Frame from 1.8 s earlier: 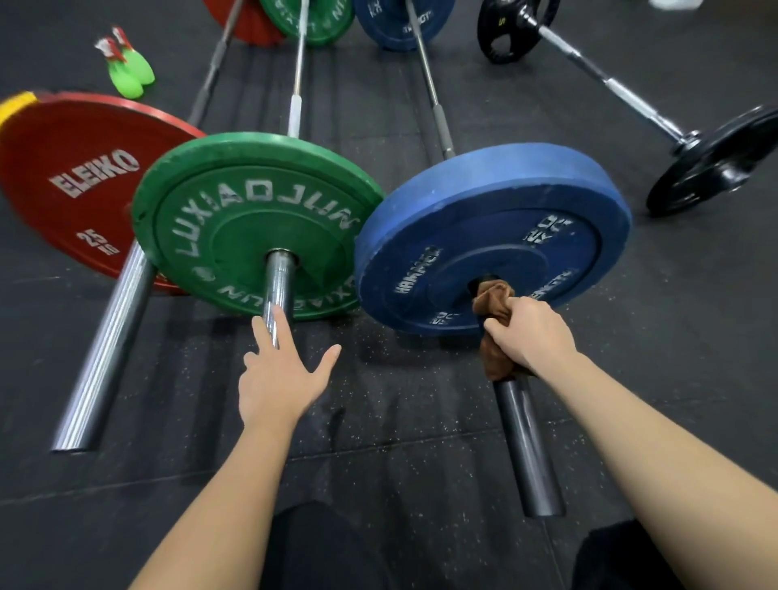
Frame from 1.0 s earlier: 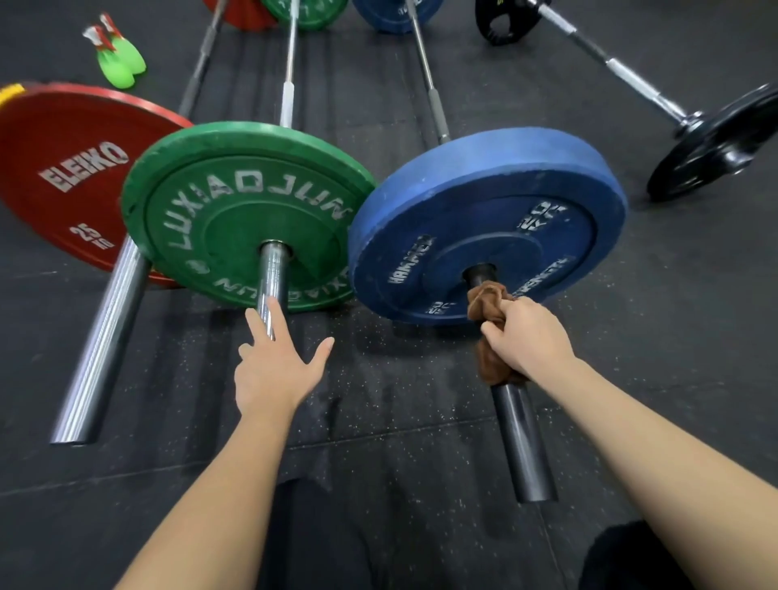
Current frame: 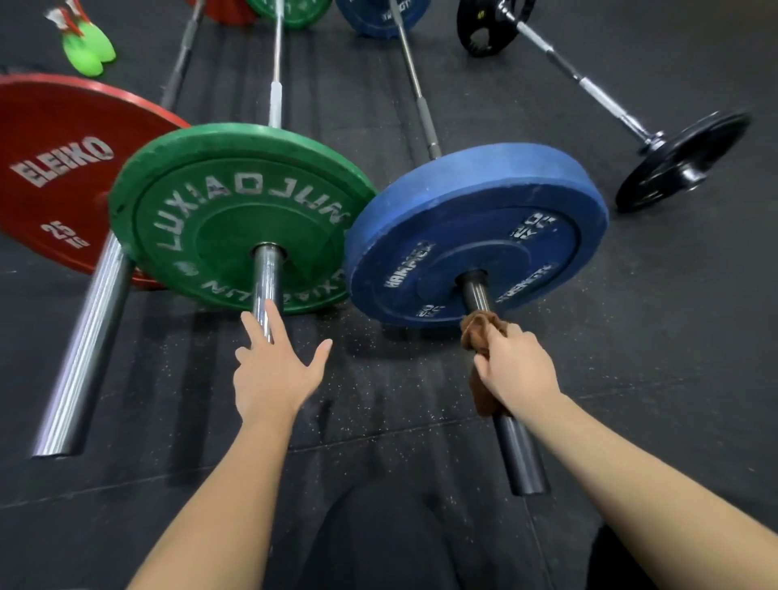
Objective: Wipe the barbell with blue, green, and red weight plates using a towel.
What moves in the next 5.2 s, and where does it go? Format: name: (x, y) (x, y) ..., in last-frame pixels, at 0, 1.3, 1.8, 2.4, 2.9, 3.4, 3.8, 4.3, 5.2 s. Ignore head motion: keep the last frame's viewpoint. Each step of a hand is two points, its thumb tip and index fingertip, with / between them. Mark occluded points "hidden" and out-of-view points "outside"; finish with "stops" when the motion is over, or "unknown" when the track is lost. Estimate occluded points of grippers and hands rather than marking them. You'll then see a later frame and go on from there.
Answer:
brown towel: (481, 355) (499, 409) (492, 386) (510, 439) (505, 423) (518, 348) (477, 346) (471, 340) (489, 338)
right hand: (477, 353)/(491, 332) (492, 402)/(509, 375) (488, 384)/(505, 366) (503, 438)/(524, 413) (504, 491)/(526, 467) (519, 329)/(519, 328) (481, 312)/(460, 326) (520, 294)/(458, 317) (515, 282)/(456, 321)

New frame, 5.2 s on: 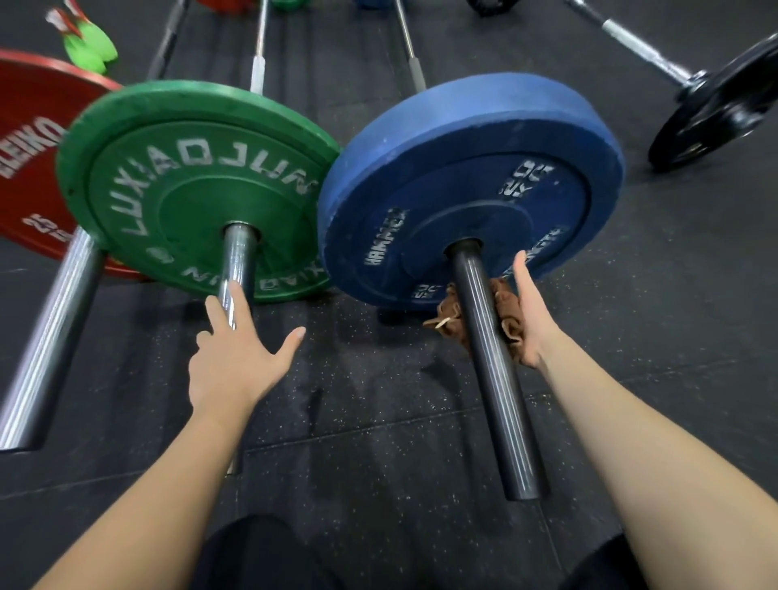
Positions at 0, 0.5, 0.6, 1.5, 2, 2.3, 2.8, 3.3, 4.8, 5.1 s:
brown towel: (486, 316) (487, 303) (486, 309) (486, 336) (496, 349) (502, 388) (487, 358) (489, 391) (511, 514) (534, 447)
left hand: (300, 327)/(230, 282) (301, 328)/(231, 282) (301, 328)/(230, 282) (298, 329)/(230, 283) (295, 325)/(225, 280) (291, 341)/(216, 298) (297, 375)/(221, 324) (294, 375)/(219, 326) stops
right hand: (514, 248)/(450, 300) (514, 240)/(454, 288) (510, 250)/(453, 296) (501, 276)/(449, 320) (504, 285)/(461, 320) (503, 321)/(488, 366) (499, 297)/(462, 339) (492, 321)/(455, 369) (457, 420)/(478, 468) (484, 368)/(515, 400)

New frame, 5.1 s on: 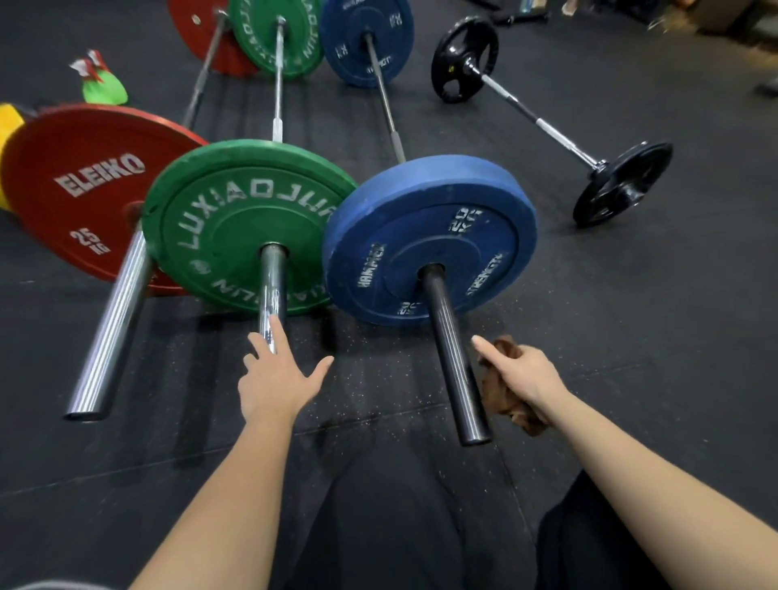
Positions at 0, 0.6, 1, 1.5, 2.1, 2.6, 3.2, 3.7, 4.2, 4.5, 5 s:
brown towel: (507, 392) (481, 329) (456, 317) (445, 303) (439, 306) (444, 336) (438, 309) (451, 351) (444, 323) (457, 356) (464, 363)
left hand: (328, 354)/(268, 316) (329, 353)/(285, 318) (330, 354)/(284, 322) (329, 354)/(282, 323) (328, 352)/(285, 321) (331, 352)/(287, 318) (328, 352)/(284, 322) (330, 352)/(286, 320) (328, 352)/(282, 321) stops
right hand: (474, 335)/(491, 368) (464, 299)/(498, 300) (445, 281)/(459, 288) (427, 266)/(447, 287) (439, 264)/(456, 281) (435, 297)/(461, 304) (433, 271)/(456, 283) (435, 316)/(465, 320) (427, 280)/(452, 298) (435, 314)/(460, 330) (435, 322)/(456, 338)

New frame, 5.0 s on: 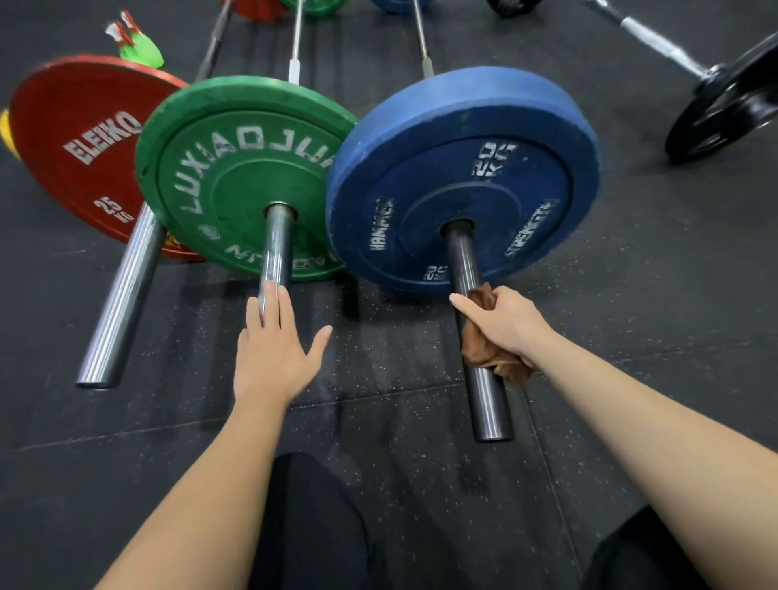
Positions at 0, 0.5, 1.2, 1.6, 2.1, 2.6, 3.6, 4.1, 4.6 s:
brown towel: (489, 341) (524, 427) (440, 244) (426, 263) (450, 332) (447, 332) (444, 321) (447, 343) (454, 373)
left hand: (324, 329)/(274, 293) (325, 329)/(275, 292) (322, 326)/(275, 293) (319, 323)/(272, 290) (319, 323)/(271, 292) (316, 321)/(271, 289) (319, 321)/(276, 290) (321, 323)/(277, 289) (310, 320)/(270, 292)
right hand: (452, 291)/(483, 309) (463, 368)/(501, 400) (416, 244)/(434, 236) (393, 292)/(419, 264) (434, 349)/(456, 316) (430, 354)/(452, 320) (420, 344)/(448, 313) (416, 367)/(444, 330) (413, 394)/(438, 363)

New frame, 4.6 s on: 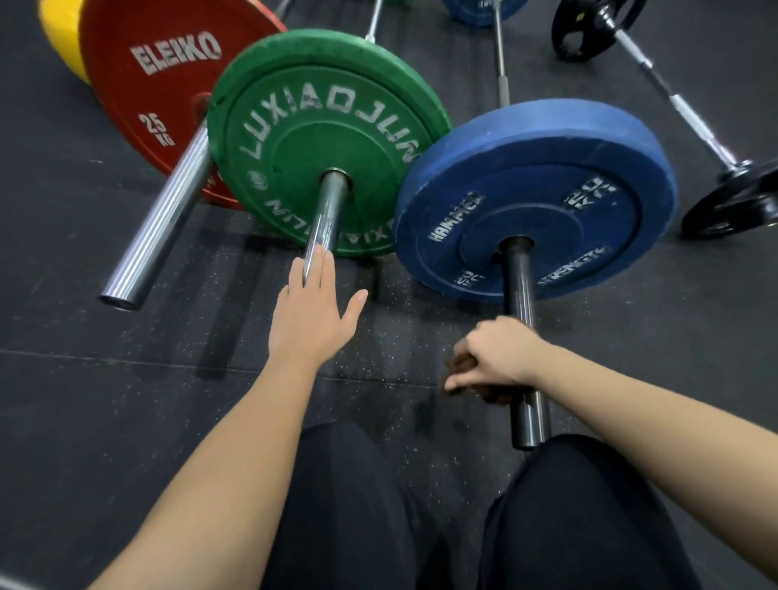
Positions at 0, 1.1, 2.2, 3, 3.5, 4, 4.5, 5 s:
brown towel: (484, 377) (382, 289) (324, 191) (330, 194) (324, 218) (321, 198) (313, 240) (322, 201)
left hand: (358, 293)/(321, 257) (312, 271)/(294, 254) (312, 267)/(295, 250) (293, 286)/(303, 312) (302, 264)/(298, 278) (290, 251)/(318, 298) (304, 186)/(314, 218) (292, 207)/(301, 216)
right hand: (443, 387)/(467, 364) (383, 248)/(368, 255) (339, 193)/(326, 171) (343, 201)/(328, 182) (337, 221)/(320, 203) (330, 205)/(317, 188) (320, 246)/(301, 235) (327, 196)/(316, 181)

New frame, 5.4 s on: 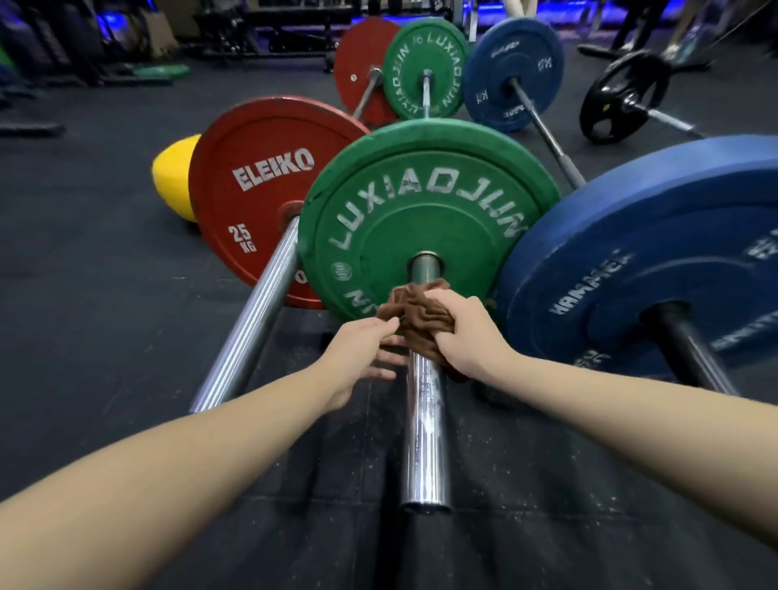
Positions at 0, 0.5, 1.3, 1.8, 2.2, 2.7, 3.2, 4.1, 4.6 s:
brown towel: (421, 320) (424, 325) (428, 324) (427, 338) (424, 343) (427, 384) (417, 440) (426, 392) (423, 443)
left hand: (395, 317)/(405, 327) (407, 319)/(412, 322) (432, 362)/(405, 316) (385, 300)/(412, 327) (401, 302)/(418, 332) (419, 327)/(410, 327) stops
right hand: (434, 324)/(410, 308) (437, 329)/(415, 310) (435, 326)/(417, 303) (431, 347)/(416, 332) (418, 345)/(410, 333) (415, 386)/(408, 360) (414, 451)/(412, 432) (418, 402)/(424, 375) (424, 449)/(420, 415)

